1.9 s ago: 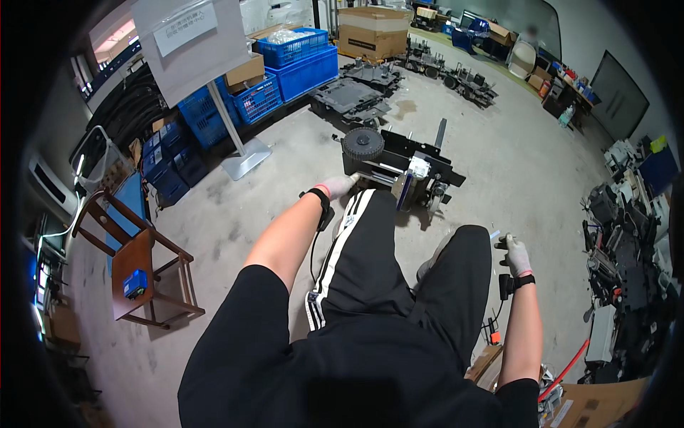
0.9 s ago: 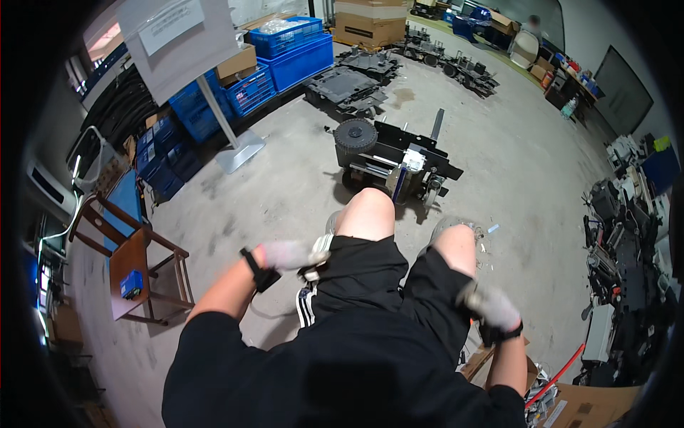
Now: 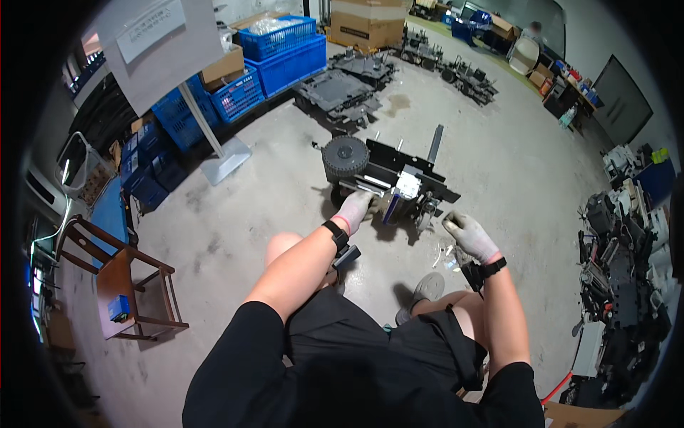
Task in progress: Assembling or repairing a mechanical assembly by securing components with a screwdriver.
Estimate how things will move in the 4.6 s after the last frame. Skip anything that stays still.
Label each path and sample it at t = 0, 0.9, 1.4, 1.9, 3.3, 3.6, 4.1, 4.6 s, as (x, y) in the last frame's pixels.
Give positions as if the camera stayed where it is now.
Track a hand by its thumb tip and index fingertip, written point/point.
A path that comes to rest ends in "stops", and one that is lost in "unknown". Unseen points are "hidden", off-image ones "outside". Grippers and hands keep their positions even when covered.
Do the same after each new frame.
small metal hex key: (445, 221) (417, 194) (416, 197) (415, 198) (412, 191) (413, 181) (412, 191) (412, 192)
left hand: (372, 191)/(377, 198) (349, 158)/(358, 162) (356, 159)/(363, 163) (359, 161)/(365, 164) (356, 165)/(365, 171) (360, 165)/(367, 172) (363, 165)/(371, 171) (365, 167)/(370, 171)
right hand: (449, 221)/(448, 222) (417, 198)/(420, 198) (416, 198)/(419, 197) (413, 199)/(419, 200) (417, 193)/(417, 193) (416, 183)/(419, 182) (415, 191)/(417, 193) (413, 190)/(419, 195)

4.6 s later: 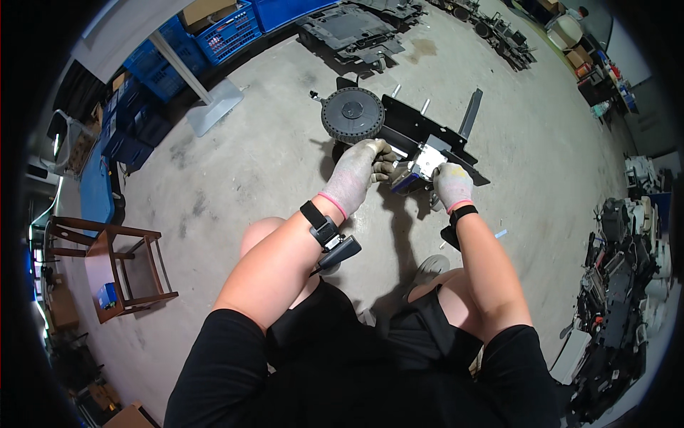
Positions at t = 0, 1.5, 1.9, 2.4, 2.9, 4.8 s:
small metal hex key: (435, 171) (451, 159) (448, 164) (454, 153) (447, 156) (442, 158)
right hand: (437, 170)/(442, 175) (453, 168)/(455, 162) (446, 170)/(450, 167) (462, 144)/(458, 148) (452, 146)/(450, 151) (448, 151)/(440, 163)

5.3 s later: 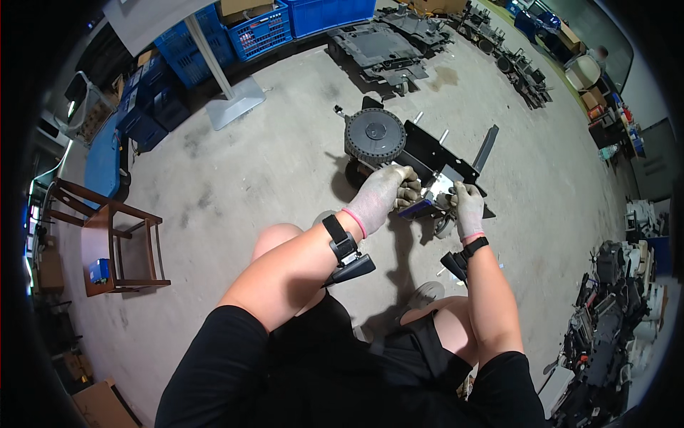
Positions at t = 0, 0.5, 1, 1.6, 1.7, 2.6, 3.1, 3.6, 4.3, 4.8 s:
small metal hex key: (451, 190) (455, 188) (455, 188) (456, 184) (453, 186) (455, 187) (465, 184) (452, 183) (450, 180) (446, 178)
right hand: (457, 181)/(454, 189) (466, 181)/(455, 184) (463, 183)/(461, 184) (461, 182)/(461, 177) (459, 183)/(459, 178) (466, 179)/(456, 180) (478, 176)/(461, 184) (464, 174)/(450, 185) (459, 174)/(450, 176) (452, 180)/(451, 169)

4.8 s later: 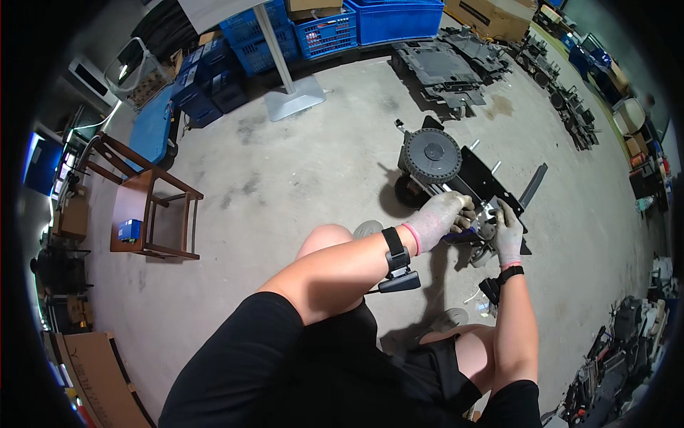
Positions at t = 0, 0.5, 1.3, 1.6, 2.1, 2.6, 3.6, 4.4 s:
small metal hex key: (494, 209) (490, 206) (504, 211) (495, 218) (474, 223) (489, 223) (491, 217) (480, 215)
left hand: (467, 198)/(474, 209) (463, 193)/(469, 203) (465, 196)/(470, 206) (471, 196)/(474, 206) (469, 227)/(465, 219) (472, 220)/(465, 223) (469, 202)/(464, 199) (472, 207)/(469, 208)
right hand: (499, 212)/(499, 200) (498, 206)/(497, 203) (506, 208)/(508, 201) (502, 218)/(503, 209) (477, 227)/(472, 222) (494, 230)/(492, 222) (491, 220)/(494, 220) (465, 231)/(479, 210)

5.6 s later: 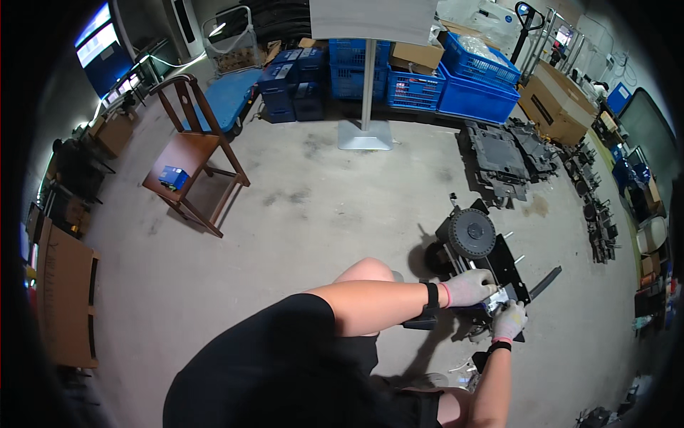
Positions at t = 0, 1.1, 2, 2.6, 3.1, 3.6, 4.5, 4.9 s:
right hand: (503, 308)/(508, 307) (524, 301)/(519, 304) (517, 294)/(509, 299) (516, 294)/(508, 299) (514, 295)/(507, 296) (504, 292)/(498, 294) (513, 296)/(505, 296) (520, 299)/(510, 301)

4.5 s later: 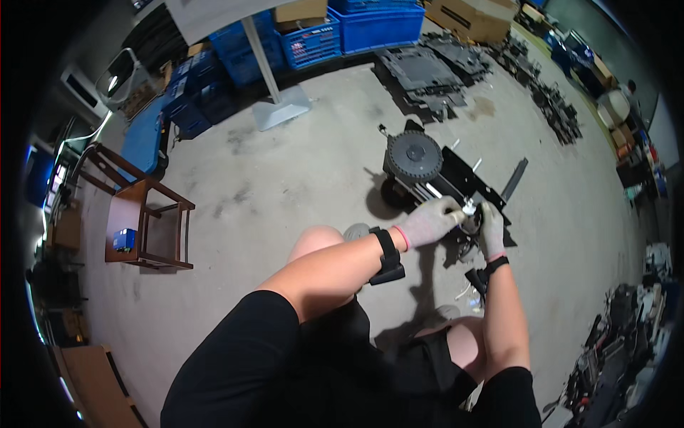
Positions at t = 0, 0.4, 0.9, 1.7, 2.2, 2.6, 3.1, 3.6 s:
right hand: (483, 204)/(475, 207) (492, 205)/(482, 211) (479, 207)/(475, 209) (470, 211)/(467, 215) (476, 208)/(473, 213) (478, 206)/(475, 215) (469, 206)/(471, 222) (473, 212)/(472, 223)

